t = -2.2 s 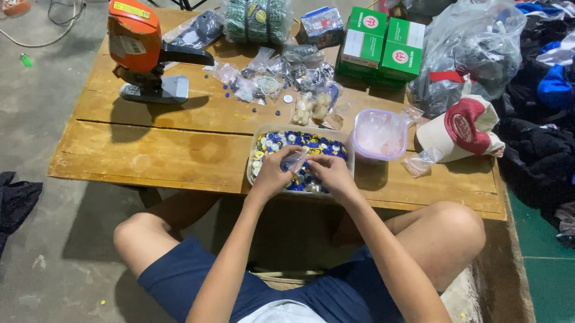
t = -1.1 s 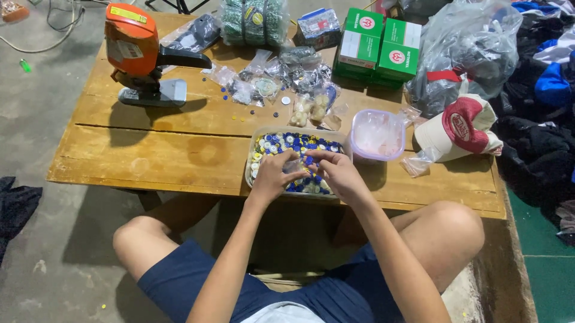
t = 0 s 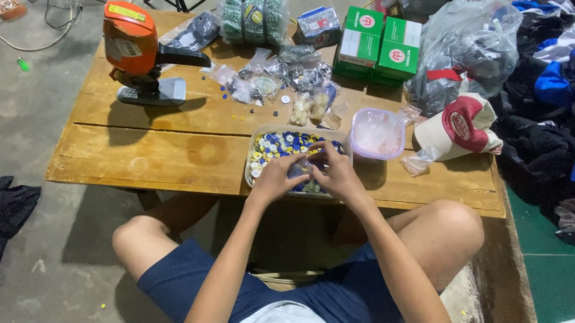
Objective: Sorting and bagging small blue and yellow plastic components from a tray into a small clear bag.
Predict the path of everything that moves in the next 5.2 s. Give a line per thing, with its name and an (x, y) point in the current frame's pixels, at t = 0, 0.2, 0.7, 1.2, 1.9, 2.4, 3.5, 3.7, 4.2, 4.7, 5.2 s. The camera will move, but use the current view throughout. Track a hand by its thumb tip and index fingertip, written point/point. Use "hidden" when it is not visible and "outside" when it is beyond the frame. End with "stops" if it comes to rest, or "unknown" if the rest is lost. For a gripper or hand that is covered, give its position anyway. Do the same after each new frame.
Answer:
small clear plastic bag: (299, 170) (300, 167) (300, 166) (299, 163) (283, 147) (299, 151) (274, 148) (276, 145) (291, 149) (290, 146) (285, 151)
left hand: (311, 178)/(307, 157) (312, 178)/(308, 157) (312, 175)/(308, 155) (308, 170)/(304, 150) (287, 135)/(289, 130) (308, 154)/(302, 143) (285, 139)/(278, 140) (283, 145)/(276, 133) (291, 153)/(297, 139) (296, 146)/(298, 141) (306, 151)/(301, 142)
right hand: (312, 168)/(309, 146) (317, 168)/(310, 148) (316, 164)/(310, 148) (313, 159)/(310, 146) (308, 166)/(304, 161) (313, 162)/(306, 156) (306, 156)/(302, 151) (306, 159)/(301, 152) (306, 155)/(303, 153) (310, 152)/(306, 145) (307, 149)/(304, 141)

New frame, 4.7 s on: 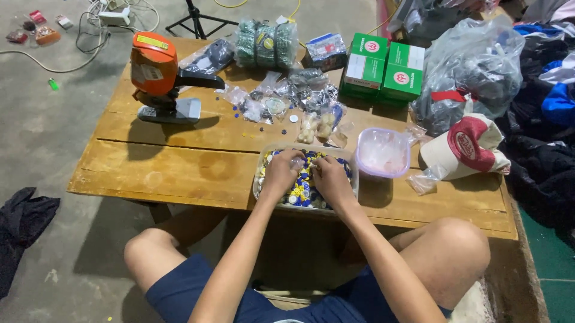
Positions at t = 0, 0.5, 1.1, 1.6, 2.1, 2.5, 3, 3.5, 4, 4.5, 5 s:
small clear plastic bag: (296, 164) (292, 168) (294, 174) (298, 178) (291, 173) (298, 179) (297, 176) (294, 178) (299, 184) (299, 183) (285, 168)
small blue button: hidden hidden hidden hidden hidden hidden (314, 168) (313, 170) (308, 179) hidden hidden
left hand: (302, 163)/(304, 159) (311, 168)/(307, 160) (312, 177)/(308, 164) (307, 184)/(312, 165) (302, 173)/(297, 164) (299, 185)/(303, 173) (311, 175)/(308, 167) (308, 173)/(307, 170) (310, 187)/(310, 177) (312, 186)/(313, 174) (294, 161)/(294, 161)
right hand: (315, 170)/(312, 163) (312, 167)/(309, 159) (315, 166)/(314, 161) (304, 181)/(301, 179) (318, 181)/(314, 172) (313, 176)/(313, 173) (313, 169)/(315, 167) (314, 171)/(314, 167) (308, 183)/(308, 176) (306, 185)/(299, 174) (323, 184)/(320, 178)

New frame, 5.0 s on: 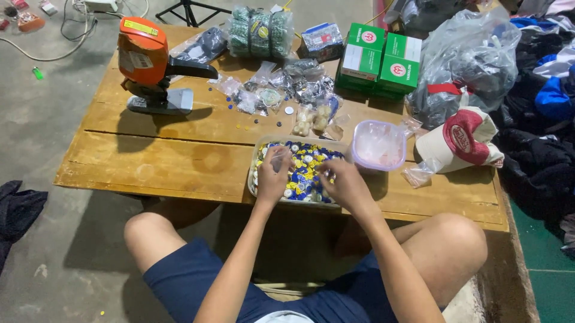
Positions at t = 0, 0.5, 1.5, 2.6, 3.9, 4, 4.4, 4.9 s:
small clear plastic bag: (280, 159) (282, 163) (285, 159) (277, 156) (297, 167) stops
left hand: (290, 151)/(290, 151) (293, 155)/(289, 154) (285, 151)/(292, 142) (275, 147)/(284, 141) (311, 168)/(307, 154) (314, 172)/(309, 156) (314, 173)/(310, 156) (314, 169)/(311, 160)
right hand: (320, 175)/(316, 169) (319, 181)/(316, 175) (308, 162)/(307, 155) (308, 175)/(302, 165) (320, 155)/(323, 149) stops

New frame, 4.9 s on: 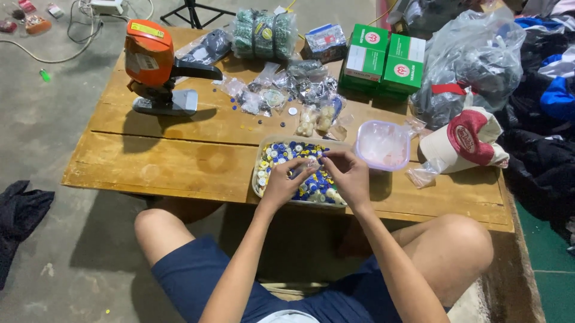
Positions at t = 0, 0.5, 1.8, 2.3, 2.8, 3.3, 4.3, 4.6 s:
small clear plastic bag: (305, 167) (304, 167) (310, 163) (313, 163) (312, 165) (304, 166) (292, 159) (287, 158)
left hand: (318, 169)/(315, 161) (316, 167)/(319, 162) (311, 172)/(304, 152) (311, 174)/(312, 159) (314, 173)/(313, 162) (311, 170)/(306, 162) (307, 163)/(298, 153) (300, 157)/(294, 153)
right hand: (322, 158)/(323, 150) (317, 163)/(315, 154) (326, 157)/(310, 160) (311, 171)/(311, 165) (314, 169)/(321, 167) (320, 163)/(322, 167) (322, 172)/(331, 158) (319, 169)/(327, 159)

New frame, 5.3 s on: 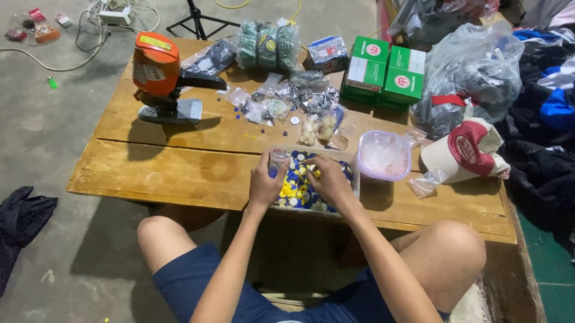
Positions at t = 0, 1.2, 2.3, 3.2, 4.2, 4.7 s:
small clear plastic bag: (278, 161) (282, 165) (296, 182) (286, 169) (298, 170) (303, 176)
left hand: (292, 159)/(283, 152) (296, 173)/(283, 164) (306, 193)/(302, 170) (304, 175)/(291, 153) (316, 177)/(305, 156) (317, 184)/(307, 161)
right hand: (309, 172)/(305, 162) (304, 168)/(302, 164) (309, 178)/(299, 166) (312, 194)/(312, 188) (324, 165)/(321, 158) (325, 164)/(324, 154)

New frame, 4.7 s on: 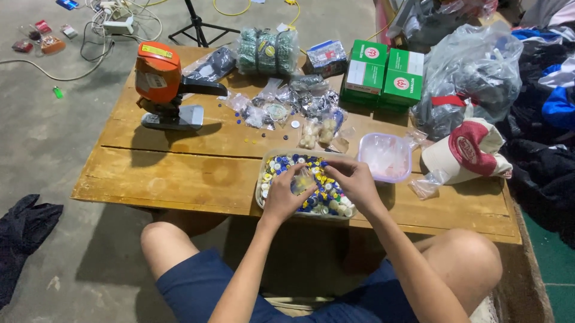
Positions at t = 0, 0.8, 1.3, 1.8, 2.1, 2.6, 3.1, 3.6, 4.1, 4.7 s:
small clear plastic bag: (302, 180) (303, 184) (283, 168) (305, 195) (302, 191) (298, 185) (301, 188) (301, 185) (302, 185) (299, 175)
left hand: (316, 188)/(306, 166) (316, 191)/(312, 168) (288, 164)/(291, 161) (309, 204)/(312, 189) (304, 199)/(311, 185) (300, 191)/(306, 177) (305, 194)/(309, 180) (306, 192)/(310, 176) (307, 190)/(310, 175) (309, 181)/(309, 165)
right hand: (323, 168)/(322, 158) (314, 181)/(307, 173) (324, 194)/(319, 190) (322, 202)/(317, 197) (322, 200)/(317, 196) (319, 200)/(313, 194) (317, 202)/(312, 194) (316, 201)/(315, 192) (313, 196)/(311, 190) (311, 175)/(312, 176)

